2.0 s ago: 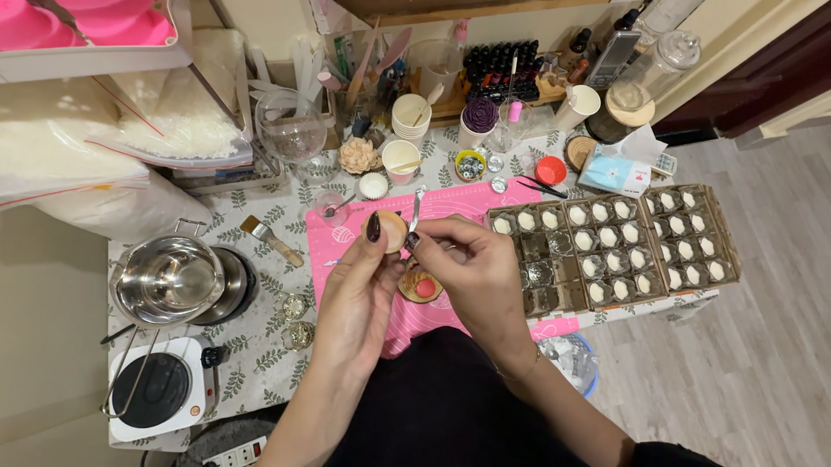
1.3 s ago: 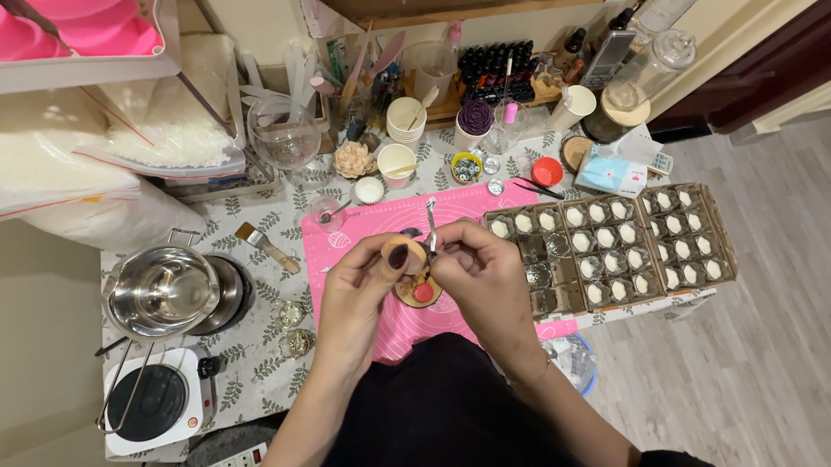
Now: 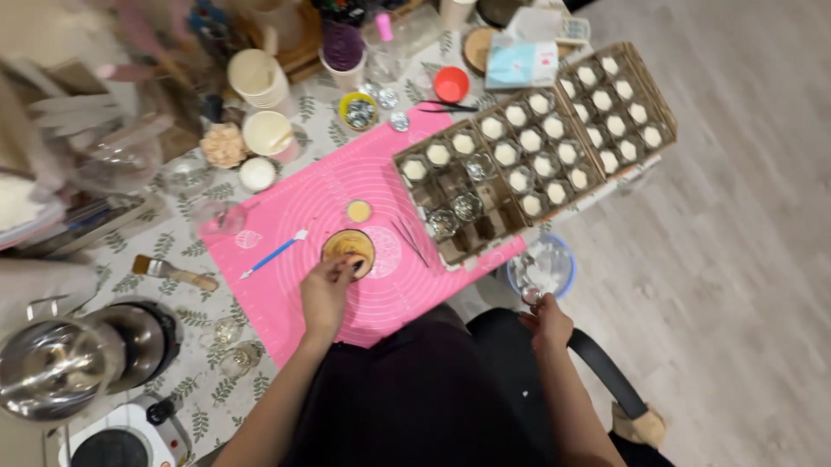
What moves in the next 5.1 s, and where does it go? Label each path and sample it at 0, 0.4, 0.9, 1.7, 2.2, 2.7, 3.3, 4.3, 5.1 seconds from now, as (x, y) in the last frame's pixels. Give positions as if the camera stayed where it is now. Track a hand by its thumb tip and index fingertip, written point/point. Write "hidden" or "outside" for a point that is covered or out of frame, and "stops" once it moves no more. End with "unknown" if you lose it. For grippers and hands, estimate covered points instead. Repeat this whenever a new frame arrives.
peach wax disc: (349, 266) (357, 264) (358, 269) (368, 257) (343, 270) (326, 267) (334, 269) stops
red wax disc: (359, 259) (359, 259) (365, 257) (380, 255) (351, 269) (334, 267) hidden hidden hidden
yellow wax tealight in aluminium cup: (358, 210) (358, 210) (358, 210) (358, 210) (358, 210) (358, 210) (358, 210) (335, 232) (298, 276)
left hand: (349, 268)/(347, 259) (349, 266)/(345, 252) (369, 277)/(356, 251) (385, 276)/(362, 236) (357, 277)/(341, 256) (340, 272)/(323, 251) (345, 277)/(326, 252) (287, 287)/(297, 269) (278, 291)/(299, 274)
right hand: (543, 297)/(536, 304) (546, 295)/(540, 303) (546, 290)/(539, 296) (541, 281)/(537, 289) (535, 291)/(527, 291) (519, 290)/(514, 292) (527, 209)/(533, 202) (336, 249)/(337, 218) (387, 247)/(394, 230)

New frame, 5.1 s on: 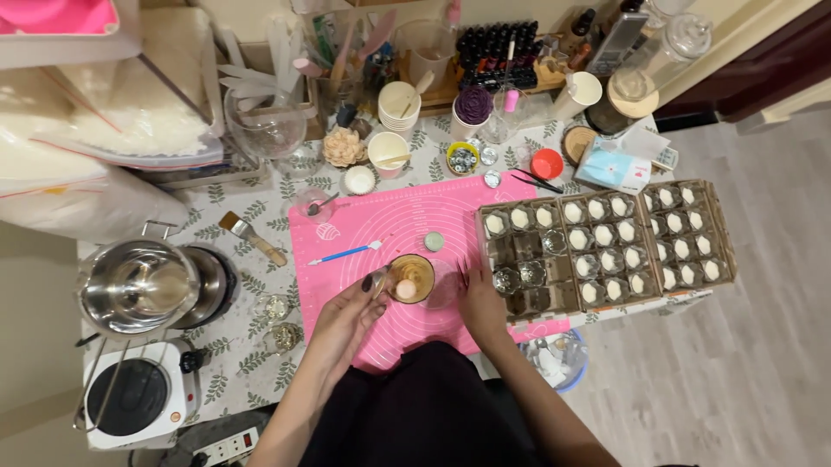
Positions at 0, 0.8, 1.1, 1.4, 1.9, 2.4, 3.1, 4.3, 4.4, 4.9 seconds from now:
yellow wax tealight in aluminium cup: (382, 280) (352, 269) (344, 278) (335, 274) (341, 280) (354, 292) (288, 430) (266, 419) (266, 418) (273, 409)
black tweezers: (464, 275) (441, 278) (423, 287) (413, 286) (416, 284) (422, 271) (236, 274) stops
left hand: (365, 287)/(383, 279) (343, 288)/(361, 268) (342, 296)/(343, 266) (332, 293)/(326, 259) (339, 299)/(335, 270) (352, 309)/(353, 290) (295, 436)/(291, 406) (270, 425)/(268, 400) (272, 423)/(270, 399) (277, 416)/(273, 386)
right hand: (453, 284)/(463, 271) (440, 281)/(428, 279) (393, 299)/(386, 279) (373, 298)/(362, 265) (381, 297)/(366, 267) (387, 280)/(378, 262) (231, 289)/(219, 280) (242, 291)/(229, 291) (241, 286)/(229, 281) (241, 289)/(230, 283)

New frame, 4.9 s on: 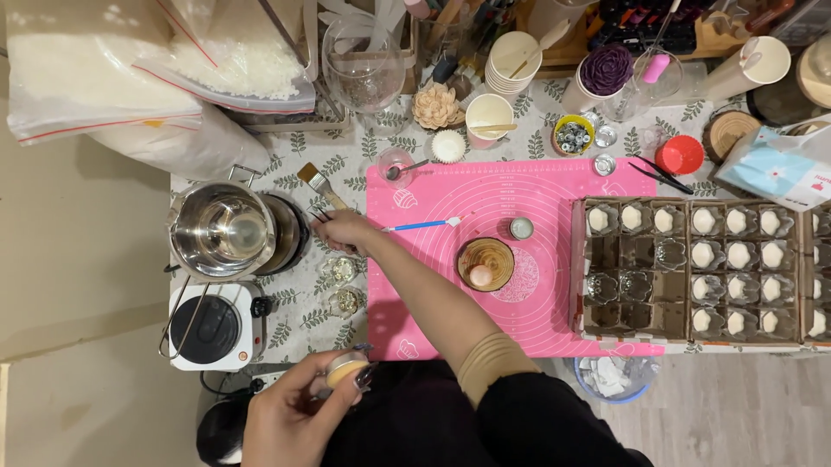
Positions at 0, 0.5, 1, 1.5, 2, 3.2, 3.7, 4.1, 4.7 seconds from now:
yellow wax tealight in aluminium cup: (347, 371) (281, 316) (281, 305) (437, 293) (530, 279) (539, 308) (545, 307) (524, 318) (508, 304)
black tweezers: (323, 218) (320, 225) (320, 214) (529, 341) (626, 341) (624, 337) (637, 339) (591, 307) (567, 290)
left hand: (352, 381)/(350, 350) (290, 325)/(287, 301) (289, 316)/(288, 288) (440, 308)/(447, 277) (534, 296)/(543, 265) (541, 319)/(538, 292) (543, 319)/(543, 287) (544, 328)/(546, 311) (500, 322)/(520, 284)
right hand: (322, 237)/(312, 229) (320, 241)/(310, 233) (316, 225)/(332, 218) (508, 339)/(493, 294) (601, 334)/(589, 289) (605, 328)/(608, 315) (611, 328)/(623, 313) (732, 302)/(738, 267) (551, 299)/(570, 266)

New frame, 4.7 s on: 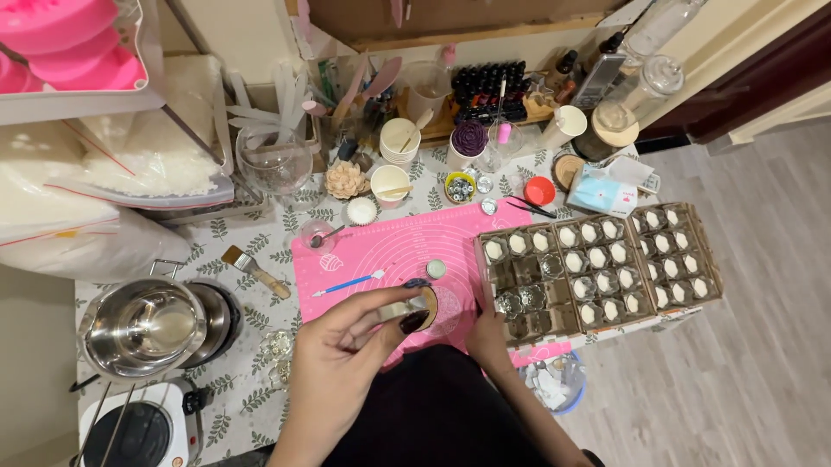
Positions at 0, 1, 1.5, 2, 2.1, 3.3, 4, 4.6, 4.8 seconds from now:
black tweezers: (478, 306) (471, 312) (461, 321) stops
left hand: (401, 325)/(409, 290) (401, 332)/(401, 309) (397, 330)/(396, 309) (404, 324)/(406, 302) (404, 323)/(406, 301) (394, 329)/(397, 299) (391, 332)/(399, 303) (397, 330)/(403, 295) (396, 324)/(402, 294)
right hand: (468, 317)/(475, 285) (440, 320)/(436, 302) (434, 313)/(434, 299) (444, 307)/(448, 297) (445, 305)/(449, 295) (447, 312)/(436, 295) (441, 307)/(430, 288) (437, 304)/(429, 283) (438, 299)/(430, 278)

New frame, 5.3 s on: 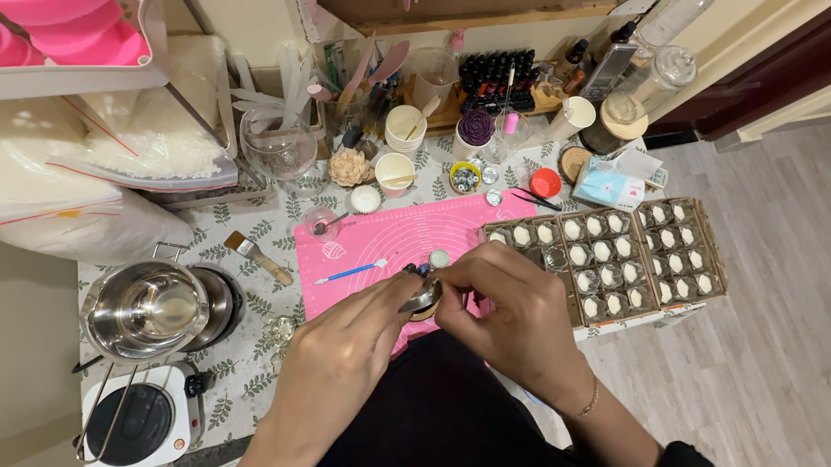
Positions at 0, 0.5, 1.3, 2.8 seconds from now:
yellow wax tealight in aluminium cup: (421, 297) (432, 310) (357, 257) (407, 295)
left hand: (396, 312)/(407, 281) (400, 311)/(417, 286) (352, 267)/(375, 246) (402, 311)/(399, 280)
right hand: (444, 286)/(449, 276) (466, 261)/(464, 266) (411, 286)/(387, 279) (450, 271)/(447, 275)

